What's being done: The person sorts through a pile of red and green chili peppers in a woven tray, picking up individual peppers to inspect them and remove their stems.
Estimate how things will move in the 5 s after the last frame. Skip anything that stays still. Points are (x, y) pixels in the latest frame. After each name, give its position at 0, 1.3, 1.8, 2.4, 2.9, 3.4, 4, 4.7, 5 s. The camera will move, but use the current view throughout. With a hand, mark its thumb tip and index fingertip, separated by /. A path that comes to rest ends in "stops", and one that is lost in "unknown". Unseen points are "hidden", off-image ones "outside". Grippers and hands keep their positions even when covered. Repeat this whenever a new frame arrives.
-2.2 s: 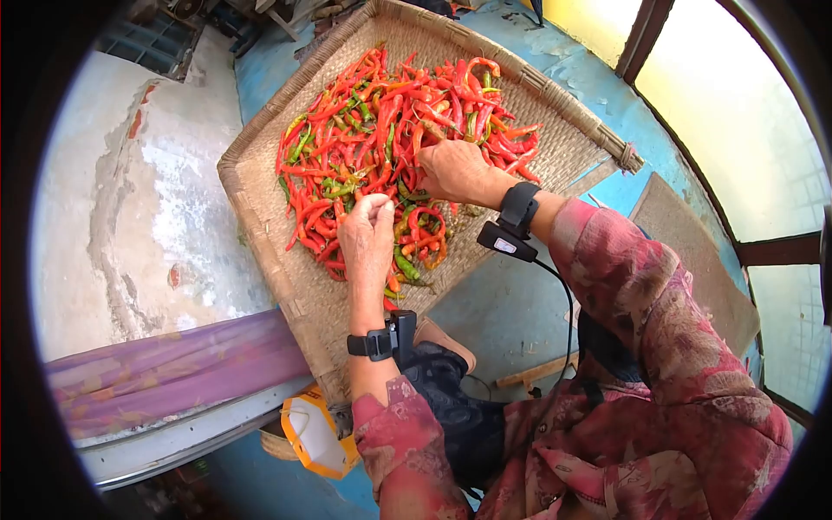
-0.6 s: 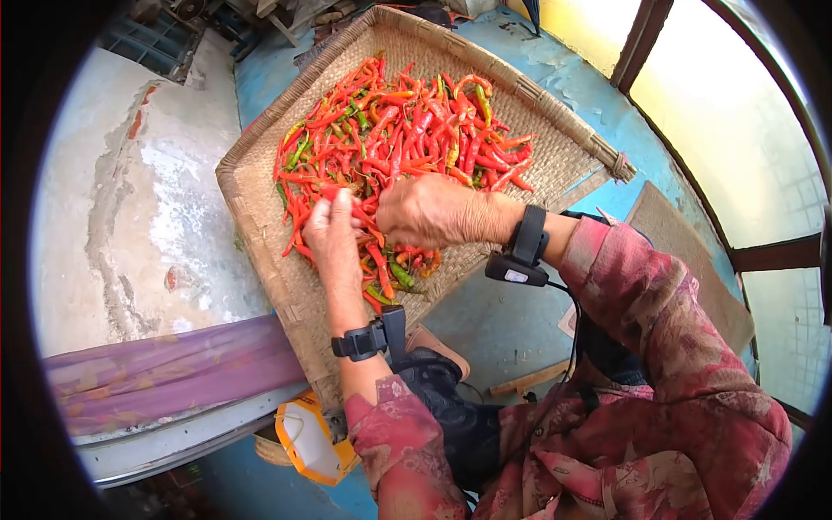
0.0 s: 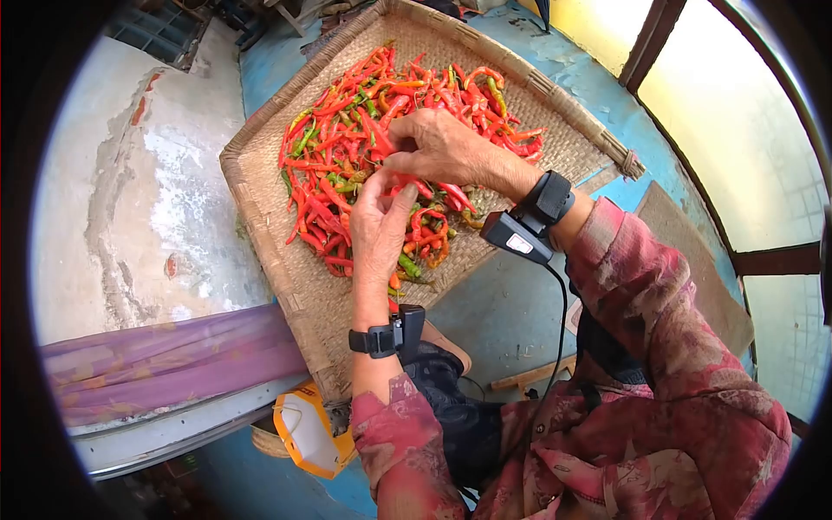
red chili pepper: (377, 134) (301, 194) hidden hidden hidden hidden hidden hidden hidden
red chili pepper: hidden hidden (368, 136) (303, 199) hidden hidden hidden hidden hidden
red chili pepper: hidden hidden hidden hidden (348, 175) (304, 191) hidden hidden hidden
red chili pepper: hidden hidden hidden hidden hidden hidden hidden (337, 176) (296, 189)
left hand: (412, 183)/(401, 174) (308, 200)/(319, 202) (373, 178)/(370, 174) (319, 199)/(297, 197) (378, 183)/(384, 189) (322, 203)/(310, 195) (317, 197)/(321, 200) (348, 179)/(354, 191) (310, 201)/(316, 199)
right hand: (394, 162)/(402, 154) (420, 160)/(404, 147) (380, 147)/(386, 142) (445, 177)/(446, 174) (367, 147)/(374, 143) (414, 181)/(418, 175) (409, 175)/(418, 166) (396, 163)/(398, 158) (422, 177)/(434, 165)

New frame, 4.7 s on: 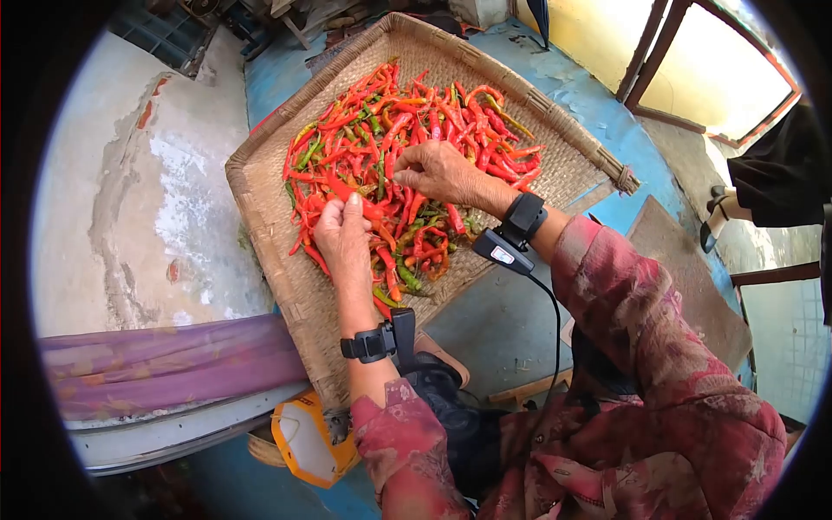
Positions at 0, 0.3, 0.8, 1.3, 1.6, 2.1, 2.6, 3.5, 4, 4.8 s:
red chili pepper: (343, 190) (302, 201) hidden hidden hidden hidden hidden hidden hidden hidden
orange-red chili pepper: hidden hidden (370, 177) (314, 204) hidden hidden hidden hidden hidden hidden
red chili pepper: hidden hidden hidden hidden (389, 191) (324, 196) hidden hidden hidden hidden
left hand: (354, 193)/(359, 205) (316, 213)/(321, 211) (373, 191)/(378, 193) (324, 210)/(316, 205) (393, 210)/(389, 206) (330, 207)/(326, 206) (344, 211)/(342, 207) (376, 209)/(373, 203) (425, 194)/(422, 197) (393, 200)/(386, 194)
right hand: (399, 178)/(402, 174) (424, 192)/(436, 181) (394, 195)/(397, 187) (413, 207)/(410, 202) (416, 199)/(408, 193) (439, 189)/(432, 182) (431, 169)/(436, 166) (464, 213)/(460, 206) (440, 159)/(435, 152) (431, 192)/(403, 166)

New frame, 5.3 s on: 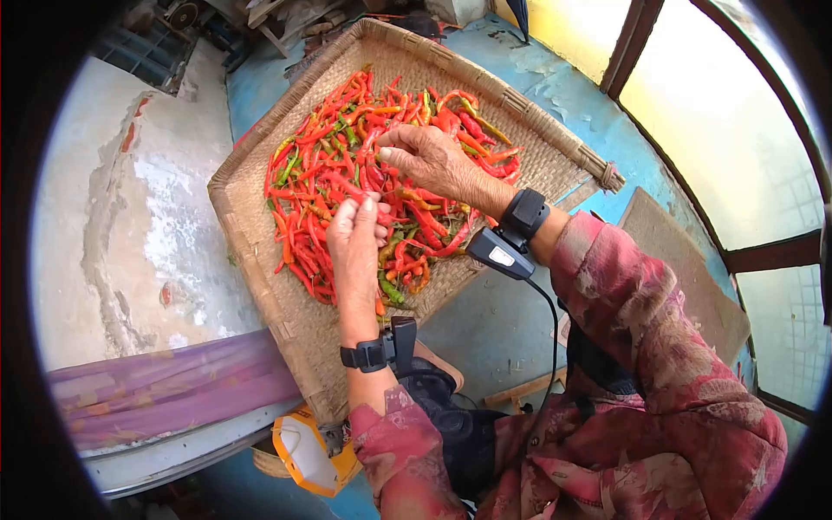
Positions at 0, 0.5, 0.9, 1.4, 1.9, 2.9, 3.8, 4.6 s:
red chili pepper: (347, 187) (278, 222) hidden hidden hidden hidden hidden hidden
long curved red chili pepper: hidden (394, 173) (351, 185) (328, 227) (297, 252) hidden hidden hidden
long orange-red chili pepper: hidden hidden hidden hidden hidden (399, 178) (315, 216) (287, 203)
left hand: (368, 198)/(379, 198) (294, 231)/(287, 224) (366, 197)/(368, 191) (311, 213)/(320, 213) (375, 216)/(377, 210) (352, 213)/(353, 211) (338, 213)/(348, 214) (330, 230)/(339, 237)
right hand: (386, 159)/(383, 147) (419, 184)/(425, 174) (378, 196)/(375, 186) (397, 211)/(400, 204) (366, 207)/(372, 199) (372, 236)/(365, 230) (357, 223)/(352, 218) (354, 257)/(345, 247)

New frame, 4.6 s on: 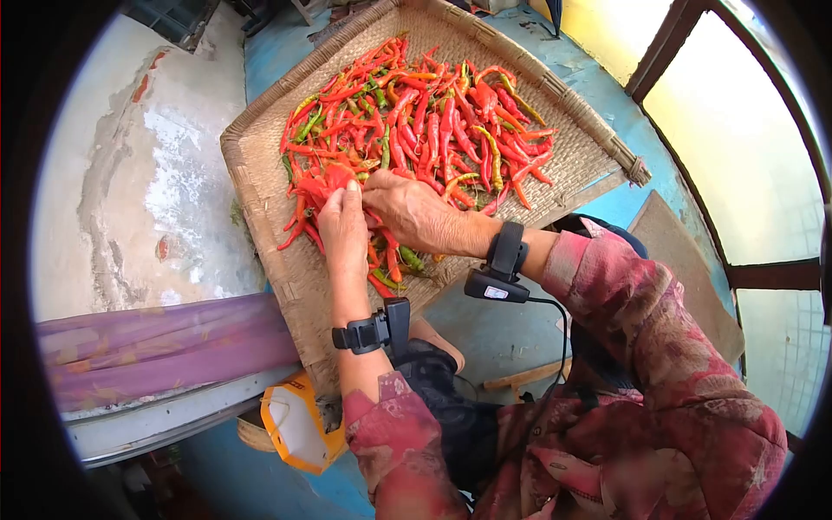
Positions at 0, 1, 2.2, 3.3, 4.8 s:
plump red chili pepper: (338, 175) (311, 191) hidden hidden hidden
left hand: (357, 184)/(364, 194) (354, 195)/(347, 190) (336, 197)/(327, 198) (413, 160)/(410, 156) (323, 192)/(327, 185)
right hand: (380, 214)/(371, 203) (401, 185)/(379, 160) (411, 160)/(401, 123) (421, 135)/(413, 114) (424, 187)/(425, 181)

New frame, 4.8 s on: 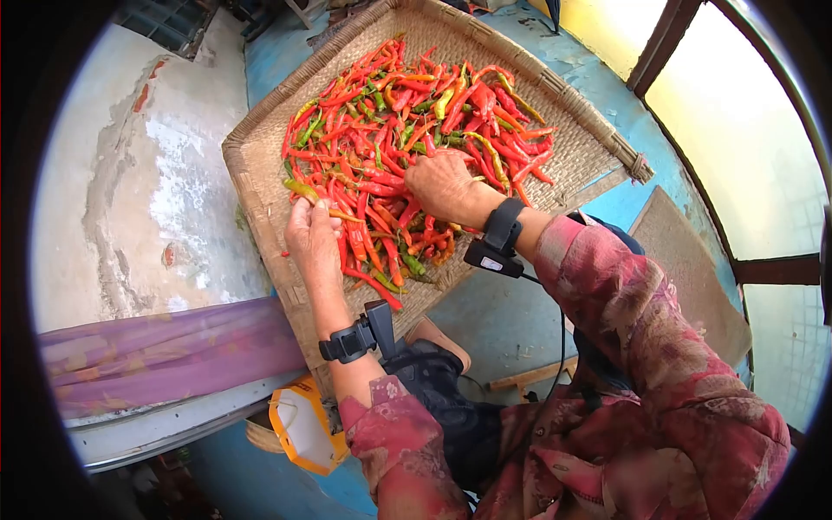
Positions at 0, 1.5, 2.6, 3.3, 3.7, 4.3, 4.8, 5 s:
olive-green chili pepper: (309, 195) (324, 208) stops
small bunch of red chili peppers: hidden (404, 120) (406, 126) (415, 132) (411, 130) (409, 123) (344, 141) hidden
left hand: (323, 198)/(327, 191) (396, 177)/(389, 170) (345, 165)/(351, 167) (340, 162)/(349, 166) (414, 157)/(403, 146) (418, 157)/(415, 154) (368, 157)/(363, 161) (418, 170)/(398, 159)
right hand: (424, 190)/(424, 183) (408, 139)/(408, 117) (398, 157)/(407, 146) (405, 152)/(406, 150) (398, 144)/(402, 146) (419, 126)/(412, 124) (472, 87)/(467, 83) (499, 86)/(503, 76)

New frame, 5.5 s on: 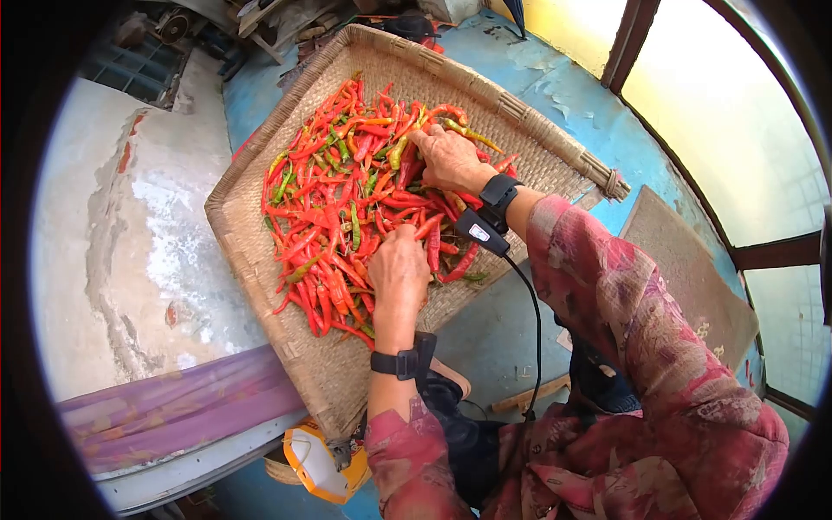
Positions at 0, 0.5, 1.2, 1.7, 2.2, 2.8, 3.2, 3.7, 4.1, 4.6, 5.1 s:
large red chili pepper: hidden (389, 209) (380, 188) (400, 159) (394, 148) (392, 152) (395, 145) (411, 126) (409, 121) (410, 118) (416, 111)
curved crimson chili pepper: (463, 263) (463, 263) (463, 263) (463, 263) (463, 263) (463, 263) (463, 263) (463, 263) (463, 263) (463, 263) (385, 221)
left hand: (417, 241)/(410, 238) (327, 248)/(321, 244) (386, 222)/(385, 212) (450, 269)/(453, 255) (337, 221)/(321, 213) (318, 220)/(326, 220) (404, 240)/(392, 234) (350, 219)/(327, 215) (431, 251)/(418, 254) (428, 237)/(417, 239) (394, 231)/(392, 230)
right hand: (426, 172)/(419, 141) (394, 225)/(373, 215) (395, 207)/(376, 177) (407, 186)/(397, 163) (398, 177)/(392, 159) (394, 182)/(389, 168) (399, 171)/(395, 157) (413, 153)/(407, 138) (411, 148)/(405, 135) (410, 143)/(409, 129) (415, 136)/(412, 125)

